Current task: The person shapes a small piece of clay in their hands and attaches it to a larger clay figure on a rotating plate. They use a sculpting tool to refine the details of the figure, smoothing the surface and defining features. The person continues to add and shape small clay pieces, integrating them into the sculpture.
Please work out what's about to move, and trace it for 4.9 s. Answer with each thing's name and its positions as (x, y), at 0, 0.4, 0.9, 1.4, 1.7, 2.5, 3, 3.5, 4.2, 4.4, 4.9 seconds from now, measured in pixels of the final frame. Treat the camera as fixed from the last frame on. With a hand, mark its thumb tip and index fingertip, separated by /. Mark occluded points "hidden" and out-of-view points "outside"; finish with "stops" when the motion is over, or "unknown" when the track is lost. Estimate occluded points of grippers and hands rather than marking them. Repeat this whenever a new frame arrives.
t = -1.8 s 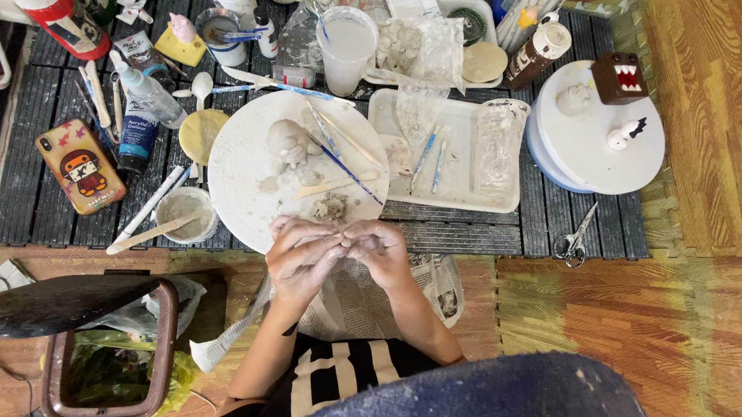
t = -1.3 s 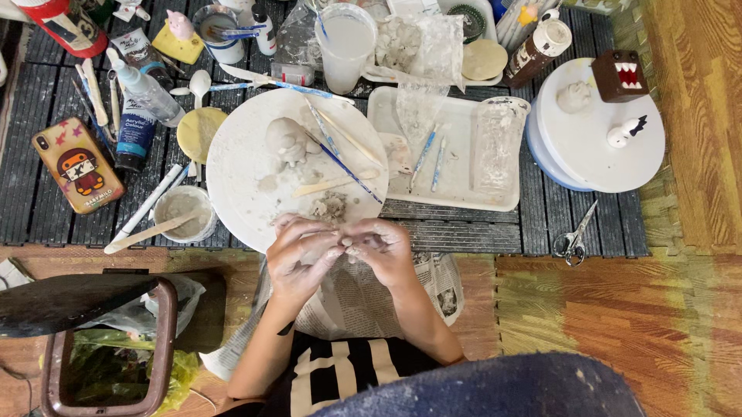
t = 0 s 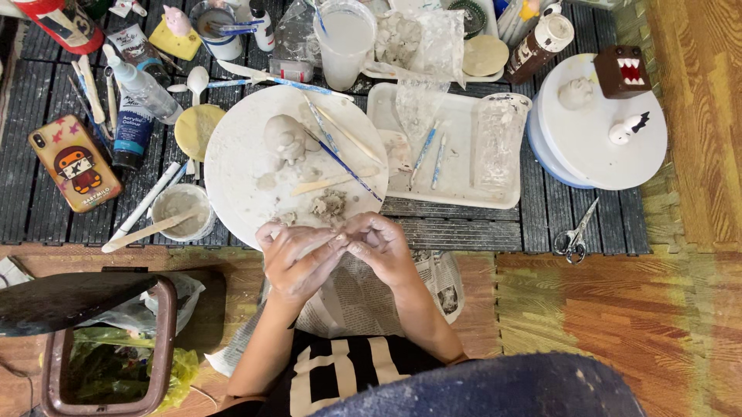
small clay piece: (343, 237) (349, 241) (348, 237) (344, 236) (348, 241) (351, 233) (269, 223) (282, 211) (286, 208) (292, 207) (296, 203)
white and blue sculpting tool: (319, 120) (319, 120) (319, 120) (319, 120) (319, 120) (319, 120) (319, 120) (321, 120) (371, 219) (372, 197) (355, 179)
left hand: (347, 247)/(340, 240) (355, 253)/(332, 229) (350, 254)/(334, 240) (347, 246)/(337, 238) (350, 253)/(341, 241) (353, 248)/(342, 236) (272, 225)/(262, 221) (281, 214)/(278, 209) (293, 210)/(285, 206) (298, 210)/(290, 203) (299, 207)/(291, 203)
right hand: (351, 245)/(349, 231) (353, 241)/(351, 238) (353, 238)/(350, 231) (352, 238)/(348, 231) (353, 242)/(353, 235) (356, 237)/(357, 227) (366, 171)/(371, 164) (328, 138)/(337, 131) (351, 200)/(356, 183) (354, 183)/(349, 177) (338, 176)/(339, 172)

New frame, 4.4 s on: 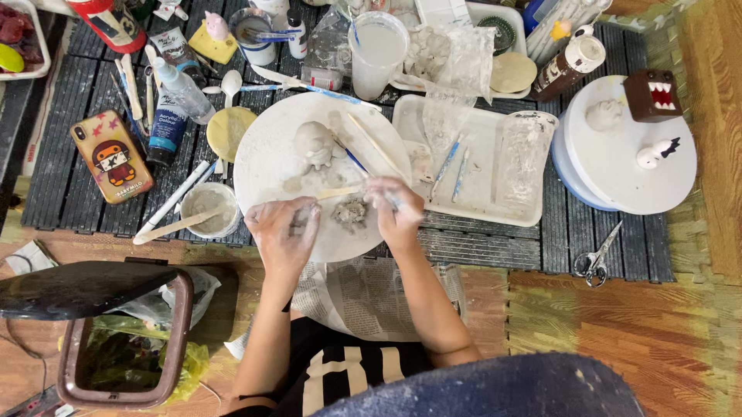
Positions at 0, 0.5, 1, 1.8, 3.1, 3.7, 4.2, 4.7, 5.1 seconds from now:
small clay piece: (314, 206) (319, 203) (318, 204) (317, 202) (295, 192) (296, 203) (306, 211) stops
white and blue sculpting tool: (394, 202) (378, 182) (369, 178) (369, 175) (408, 171) (373, 187) (364, 190) stops
dark blue paintbrush: (354, 159) (354, 159) (354, 159) (354, 159) (354, 159) (354, 159) (386, 180) (425, 215) (422, 89)
left hand: (319, 210)/(312, 203) (321, 207)/(314, 203) (321, 208)/(315, 203) (320, 208)/(314, 202) (299, 197)/(289, 188) (297, 211)/(292, 201) (309, 217)/(303, 206) stops
right hand: (375, 187)/(371, 181) (360, 180)/(361, 176) (353, 175)/(353, 173) (354, 173)/(354, 172) (380, 169)/(380, 163) (374, 176)/(381, 168) (401, 190)/(406, 187) (453, 193)/(452, 194) (438, 92)/(443, 85)

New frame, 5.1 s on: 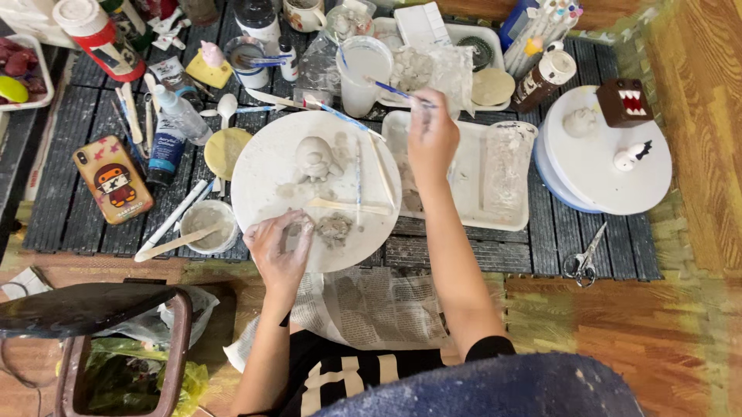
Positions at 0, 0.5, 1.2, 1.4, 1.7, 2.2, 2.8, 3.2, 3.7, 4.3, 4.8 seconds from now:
small clay piece: (307, 221) (296, 225) (300, 227) (305, 230) (305, 232) (306, 229) (293, 206) (309, 178) (314, 175) (316, 175) (310, 173)
dark blue paintbrush: (397, 91) (388, 88) (377, 205) (366, 214) (374, 209) (361, 175) (397, 178) (392, 156) (336, 94) (329, 106) (333, 105)
left hand: (310, 226)/(301, 216) (299, 225)/(292, 219) (300, 233)/(295, 222) (307, 237)/(301, 226) (309, 237)/(301, 228) (309, 233)/(301, 224) (295, 211)/(284, 204) (309, 182)/(301, 178) (313, 179)/(306, 174) (315, 176)/(308, 171) (308, 177)/(302, 175)
right hand: (420, 106)/(424, 99) (419, 106)/(420, 100) (427, 202)/(416, 200) (409, 208)/(402, 206) (420, 203)/(411, 199) (396, 179)/(396, 175) (441, 184)/(433, 181) (431, 163)/(424, 159) (343, 148)/(342, 146) (330, 144)/(330, 144) (331, 145)/(332, 143)

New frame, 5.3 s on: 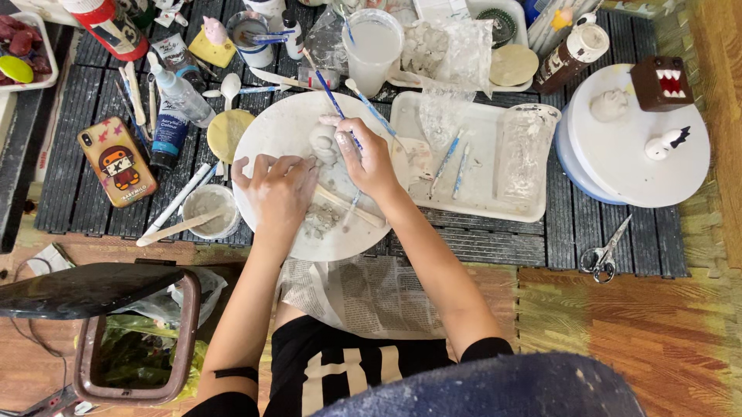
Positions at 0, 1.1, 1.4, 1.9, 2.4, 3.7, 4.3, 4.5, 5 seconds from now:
gray clay figure: (325, 142) (328, 141) (327, 140) (330, 137) (327, 139) (329, 137) (333, 134) (309, 153) (309, 153)
dark blue paintbrush: (333, 100) (337, 99) (335, 98) (337, 96) (326, 100) (327, 97) (329, 95) (361, 71) (346, 143)
left hand: (314, 168)/(308, 165) (319, 167)/(314, 162) (316, 164)/(309, 168) (312, 174)/(302, 151) (315, 172)/(309, 120) (328, 166)/(308, 102) (315, 177)/(300, 117) (312, 183)/(284, 124) (307, 204)/(260, 159)
right hand: (339, 135)/(340, 133) (341, 134)/(341, 132) (339, 136)/(342, 133) (341, 132)/(343, 131) (343, 130)/(341, 133) (340, 130)/(339, 131) (337, 134)/(341, 135) (345, 123)/(360, 119) (373, 176)/(375, 169)

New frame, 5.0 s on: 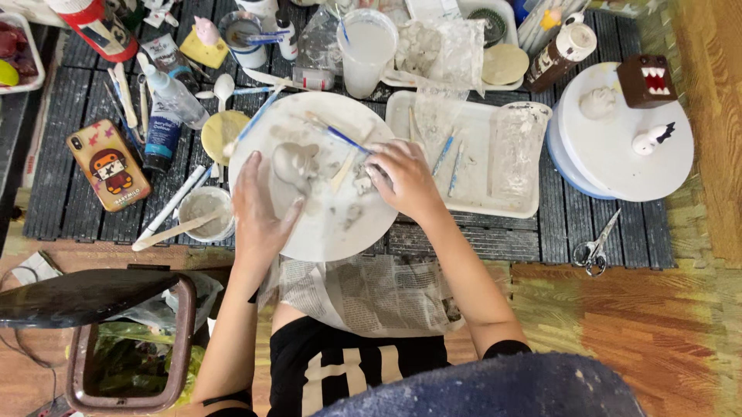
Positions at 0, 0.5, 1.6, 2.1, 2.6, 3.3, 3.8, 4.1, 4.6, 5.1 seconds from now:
gray clay figure: (293, 164) (276, 161) (280, 160) (280, 161) (281, 161) stops
dark blue paintbrush: (343, 137) (308, 135) stops
right hand: (369, 170)/(370, 162) (319, 179)/(322, 167) (317, 181)/(319, 165) (315, 179)/(318, 165) (313, 175)/(313, 169) (320, 175)/(316, 168) (319, 167)/(320, 160) (321, 166)/(320, 158) (319, 171)/(318, 158) (322, 166)/(321, 157)

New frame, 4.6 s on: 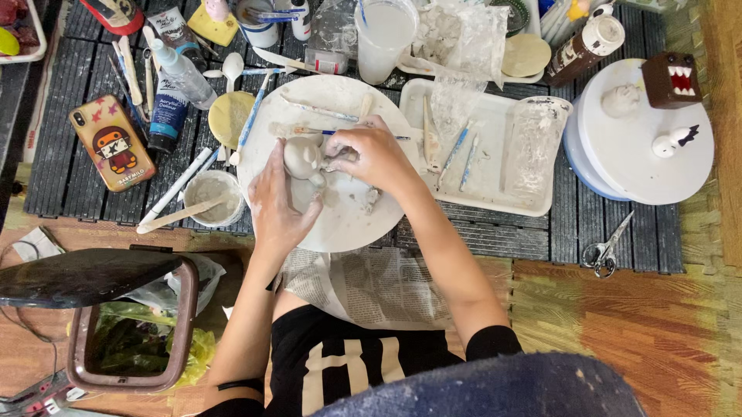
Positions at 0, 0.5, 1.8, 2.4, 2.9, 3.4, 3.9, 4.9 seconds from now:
gray clay figure: (304, 158) (304, 157) (304, 157) (304, 156) (306, 140) (318, 135) (321, 133) (322, 131)
left hand: (318, 197)/(275, 142) (319, 197)/(275, 141) (319, 196)/(277, 139) (316, 198)/(278, 136) (311, 184)/(268, 121) (327, 183)/(314, 96) (322, 166)/(320, 101) (325, 175)/(294, 96)
right hand: (332, 165)/(333, 152) (336, 160)/(336, 151) (331, 166)/(331, 158) (333, 164)/(337, 156) (385, 152)/(387, 143) (385, 164)/(387, 158) (381, 170)/(384, 167) (382, 171)/(385, 167)

